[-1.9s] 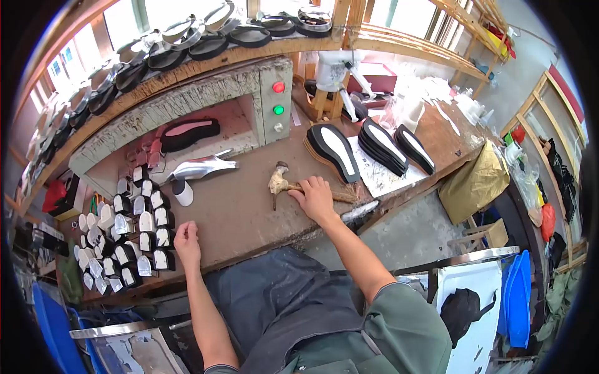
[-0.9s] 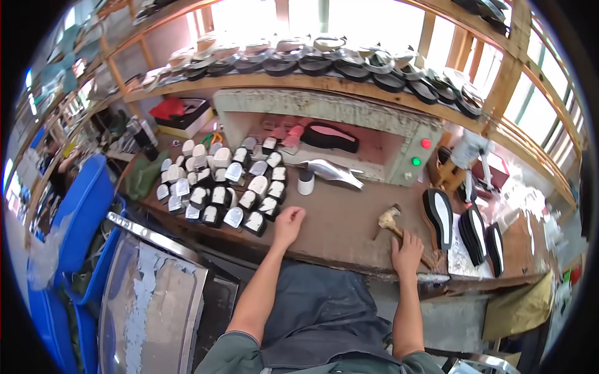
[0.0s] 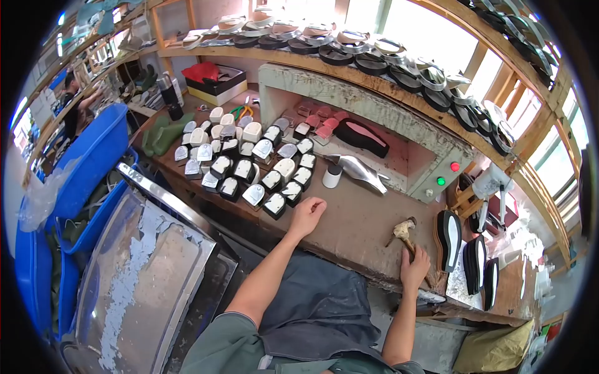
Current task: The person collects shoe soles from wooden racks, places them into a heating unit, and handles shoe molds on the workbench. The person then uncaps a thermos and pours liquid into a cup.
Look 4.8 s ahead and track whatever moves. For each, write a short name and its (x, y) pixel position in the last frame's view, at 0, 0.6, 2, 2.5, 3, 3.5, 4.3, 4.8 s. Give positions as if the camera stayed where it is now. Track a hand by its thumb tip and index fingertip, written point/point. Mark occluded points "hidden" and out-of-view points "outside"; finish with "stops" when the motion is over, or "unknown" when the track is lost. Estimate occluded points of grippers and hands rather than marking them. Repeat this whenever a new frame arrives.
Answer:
left hand: (325, 204)/(323, 203) (323, 204)/(322, 203) (278, 259)/(284, 253) (233, 350)/(223, 358) (331, 203)/(329, 202) (327, 201)/(326, 200) (326, 203)/(326, 203) (188, 166)/(179, 161)

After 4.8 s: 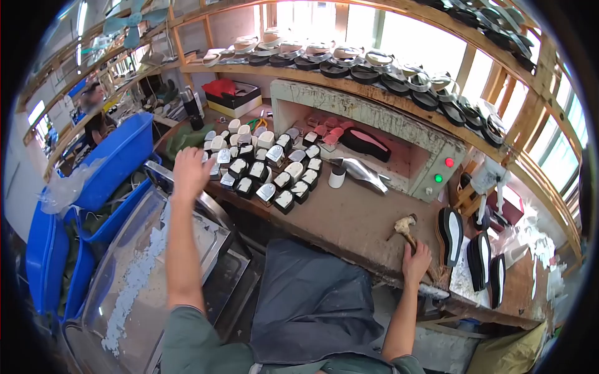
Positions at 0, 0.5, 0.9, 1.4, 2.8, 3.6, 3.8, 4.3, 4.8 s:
black thermos flask: (193, 112) (193, 112) (193, 112) (193, 112) (190, 109) (184, 102) (184, 100) stops
steel thermos cup lid: (186, 95) (186, 95) (186, 95) (184, 90) (167, 118) (173, 120) stops
left hand: (210, 160)/(203, 156) (191, 197)/(182, 208) (174, 145)/(166, 151) (189, 96)/(176, 96) (169, 118)/(170, 118) (178, 123)/(165, 118) stops
right hand: (409, 246)/(419, 240) (379, 272)/(382, 269) (332, 243)/(338, 230) (249, 143)/(248, 137) (183, 104)/(187, 93) (186, 104)/(173, 92) (187, 102)/(173, 90) unknown

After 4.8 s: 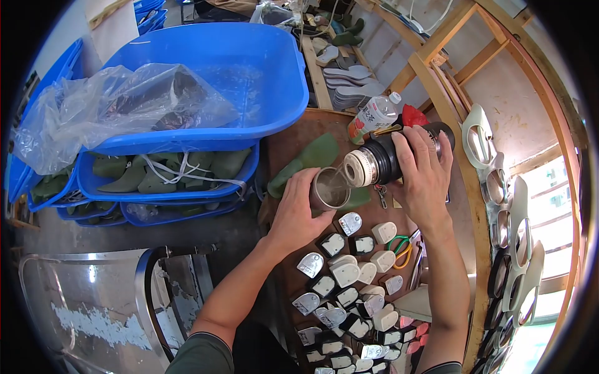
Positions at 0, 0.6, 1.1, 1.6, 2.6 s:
black thermos flask: (392, 157) (388, 160) (375, 168) (386, 146) (388, 141)
steel thermos cup lid: (331, 188) (331, 188) (335, 184) (341, 182) (311, 230)
right hand: (398, 182)/(398, 135) (394, 187)/(394, 138) (383, 189)/(383, 144) (375, 151)/(393, 135) (378, 142)/(399, 124)

